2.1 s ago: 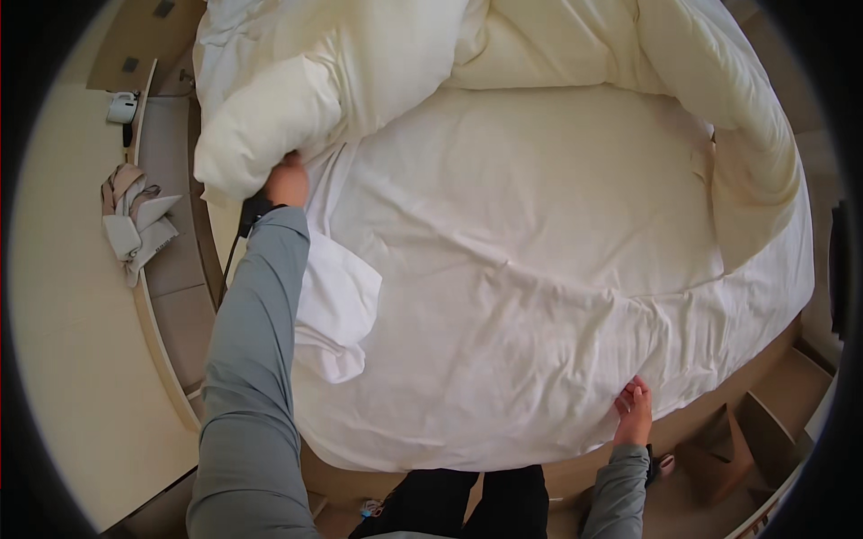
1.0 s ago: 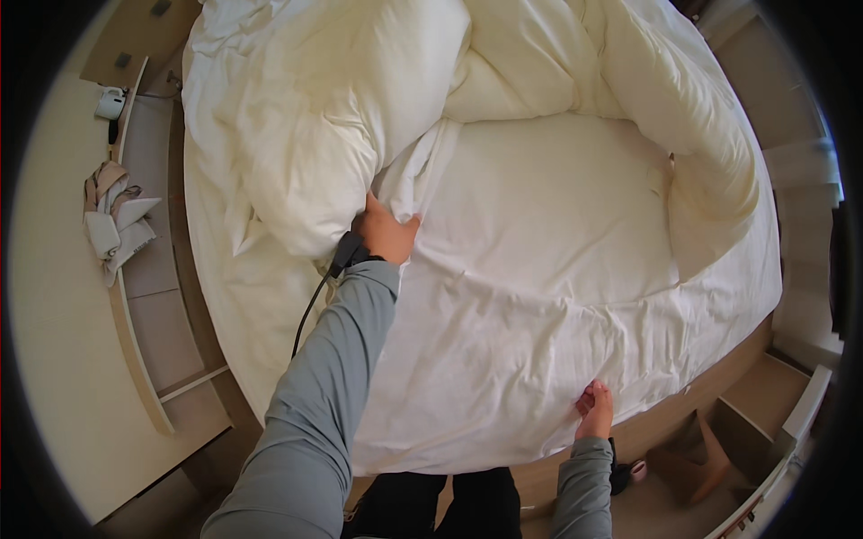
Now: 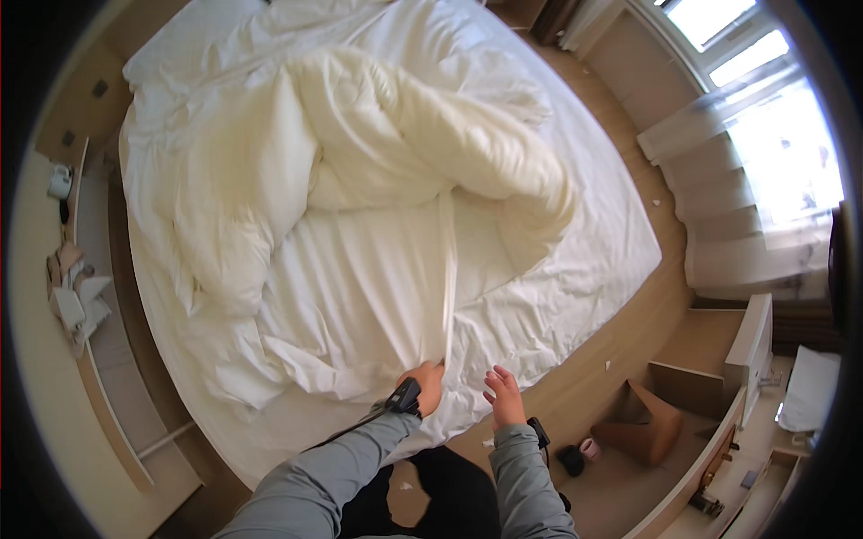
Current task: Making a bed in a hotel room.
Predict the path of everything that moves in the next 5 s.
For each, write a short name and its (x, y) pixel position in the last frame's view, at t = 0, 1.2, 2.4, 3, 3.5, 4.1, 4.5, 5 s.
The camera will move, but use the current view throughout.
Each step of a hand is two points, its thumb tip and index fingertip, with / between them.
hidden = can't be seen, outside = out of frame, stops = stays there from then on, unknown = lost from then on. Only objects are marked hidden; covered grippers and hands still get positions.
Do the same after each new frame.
white duvet cover: (371, 276) (412, 266) (470, 269) (409, 288) (354, 311) (321, 323) (400, 295) (432, 295)
left hand: (435, 377)/(442, 365) (507, 380)/(511, 367) (505, 416)/(515, 404) (401, 399)/(389, 400) (236, 416)/(240, 407) (259, 404)/(241, 399) (228, 290)/(241, 291) (234, 403)/(225, 387)
right hand: (495, 373)/(495, 365) (486, 216)/(489, 215) (602, 271)/(615, 269) (617, 240)/(621, 233) (534, 319)/(547, 302) (471, 317)/(475, 331) (565, 260)/(548, 272) (634, 273)/(633, 279)

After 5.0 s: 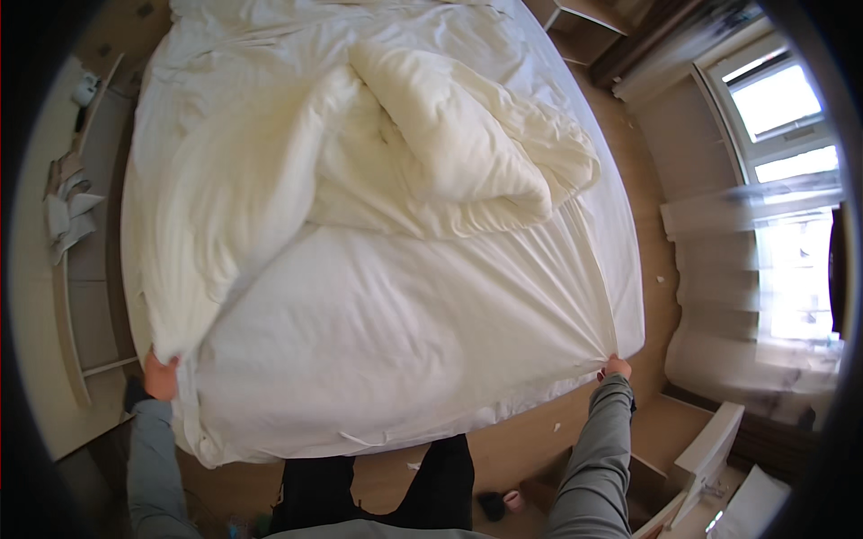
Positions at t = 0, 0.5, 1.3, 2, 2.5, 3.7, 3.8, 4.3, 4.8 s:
cream duvet insert: (378, 162) (364, 183) (385, 320) (359, 316) (487, 212) (400, 398) (399, 396) (381, 414) (378, 397)
white duvet cover: (405, 310) (276, 96) (210, 197) (74, 310) (75, 414) (59, 415) (56, 421) (71, 456) (78, 439)
left hand: (174, 357)/(170, 339) (211, 281)/(206, 282) (222, 406)/(194, 384) (106, 494)/(102, 480) outside outside outside unknown
right hand: (616, 356)/(613, 361) (565, 424)/(563, 421) (296, 507)/(295, 486) (267, 509)/(267, 479) (207, 488)/(204, 472) (169, 524)/(160, 510) (168, 526)/(157, 510) (161, 531)/(152, 520) (124, 512)/(120, 502)

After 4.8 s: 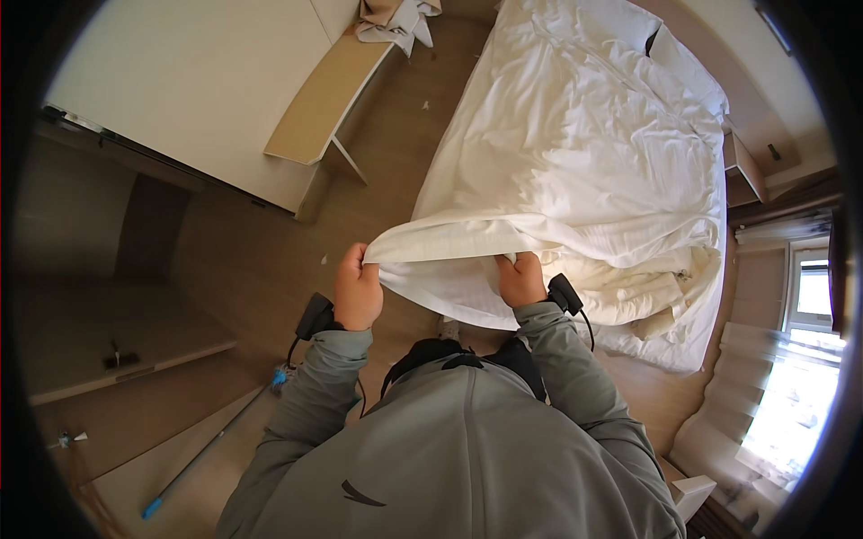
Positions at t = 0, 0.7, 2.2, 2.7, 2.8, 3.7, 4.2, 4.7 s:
cream duvet insert: (620, 294) (624, 311) (611, 301) (616, 305) (617, 300) (582, 325) (557, 339) (699, 297)
white duvet cover: (573, 175) (603, 154) (586, 171) (576, 173) (577, 172) (568, 194) (587, 206) (584, 194)
left hand: (375, 252)/(379, 257) (511, 226)/(519, 210) (426, 271)/(435, 281) (448, 281)/(455, 291) (449, 284)/(458, 295) (406, 316)/(406, 311) (408, 294)/(401, 291) (403, 306)/(394, 305)
right hand: (498, 254)/(497, 243) (479, 303)/(491, 280) (494, 319)/(486, 294) (472, 315)/(469, 296) (474, 319)/(466, 301) (666, 259)/(648, 247) (718, 307)/(707, 291) (661, 353)/(653, 346)

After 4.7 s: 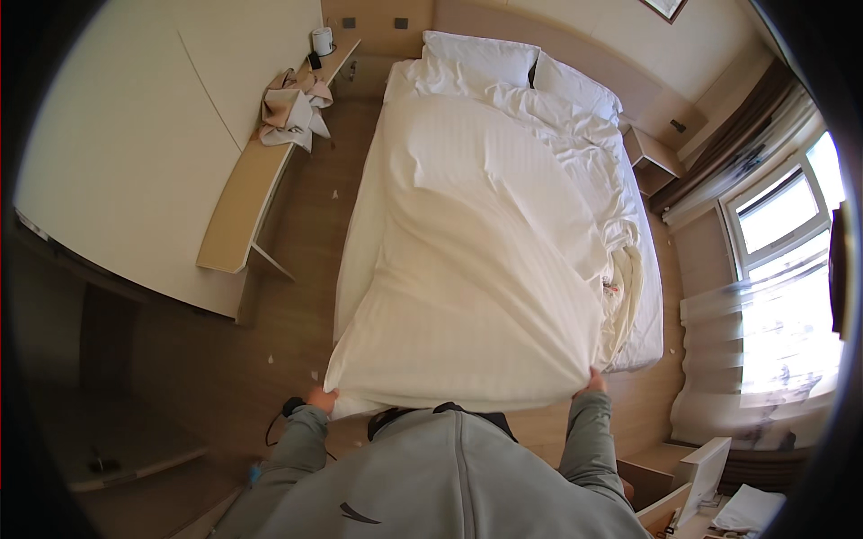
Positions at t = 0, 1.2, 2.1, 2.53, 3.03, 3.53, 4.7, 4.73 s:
cream duvet insert: (618, 296) (611, 324) (613, 316) (600, 293) (620, 283) (631, 289) (637, 314) (641, 324)
white duvet cover: (485, 243) (481, 259) (500, 245) (500, 245) (520, 224) (538, 234) (585, 251) (597, 253)
left hand: (338, 389)/(331, 390) (328, 378)/(320, 377) (597, 359)/(587, 350) (585, 330)/(576, 328) (620, 286)/(612, 284) (639, 322)/(635, 316) (643, 327)/(640, 319) (643, 327)/(639, 320)
right hand: (597, 360)/(588, 357) (551, 427)/(545, 431) (647, 417)/(643, 420) (642, 384)/(637, 388) (607, 318)/(612, 320) (634, 348)/(636, 346) (692, 278)/(690, 280) (700, 284)/(698, 285)

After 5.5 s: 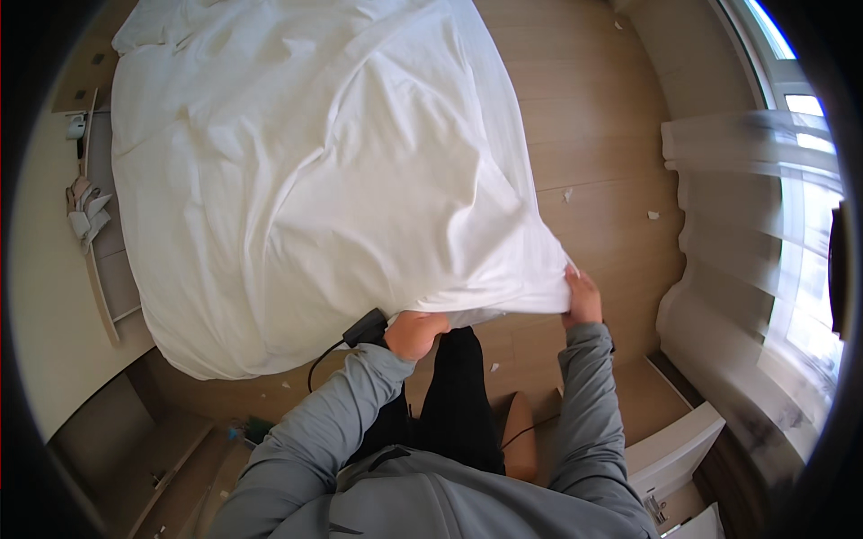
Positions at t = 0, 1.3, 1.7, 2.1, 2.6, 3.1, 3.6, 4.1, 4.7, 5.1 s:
white duvet cover: (330, 189) (287, 184) (312, 168) (308, 201) (291, 199) (289, 225) (267, 226) (244, 237) (250, 253) (242, 256)
left hand: (446, 320)/(459, 309) (444, 325)/(447, 309) (325, 317)/(340, 304) (364, 393)/(367, 394) (262, 352)/(263, 366) (246, 370)/(246, 376) (224, 380)/(225, 383) (190, 358)/(187, 361) (180, 356)/(183, 357) (183, 369)/(185, 371)
right hand: (573, 270)/(563, 267) (608, 373)/(604, 381) (621, 349)/(619, 357) (618, 328)/(616, 334) (493, 321)/(500, 332) (491, 361)/(495, 367) (415, 331)/(428, 335) (328, 347)/(344, 349) (240, 350)/(247, 343) (237, 355)/(241, 356)

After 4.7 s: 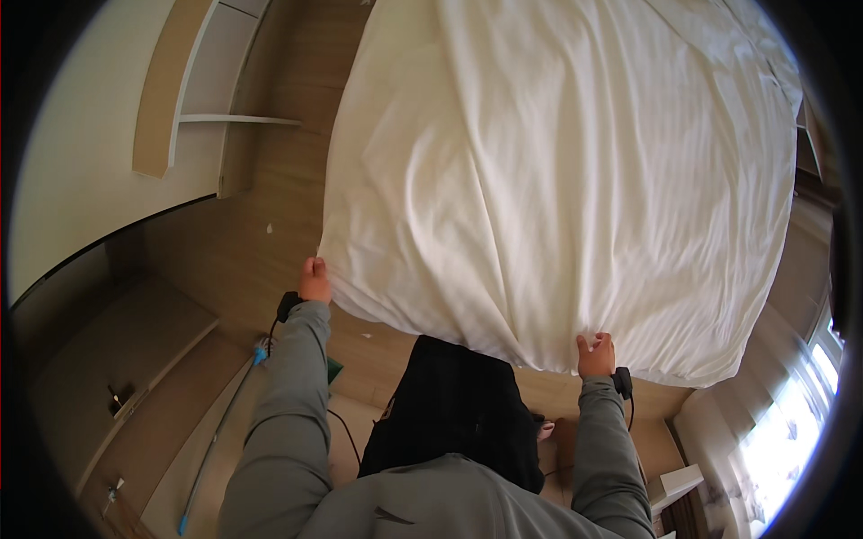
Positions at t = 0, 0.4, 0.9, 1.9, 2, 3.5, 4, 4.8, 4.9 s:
white duvet cover: (553, 189) (554, 188) (554, 203) (547, 152) (571, 163) (637, 59) (637, 59) outside outside
left hand: (321, 259)/(319, 261) (292, 277)/(293, 280) (318, 256)/(317, 261) (266, 291)/(260, 292) (283, 286)/(276, 287) outside outside unknown
right hand: (582, 341)/(598, 338) (572, 346)/(577, 349) (569, 352)/(575, 355) (551, 352)/(559, 342) (557, 355)/(565, 346) (491, 143)/(500, 136) (464, 43)/(457, 53) outside outside

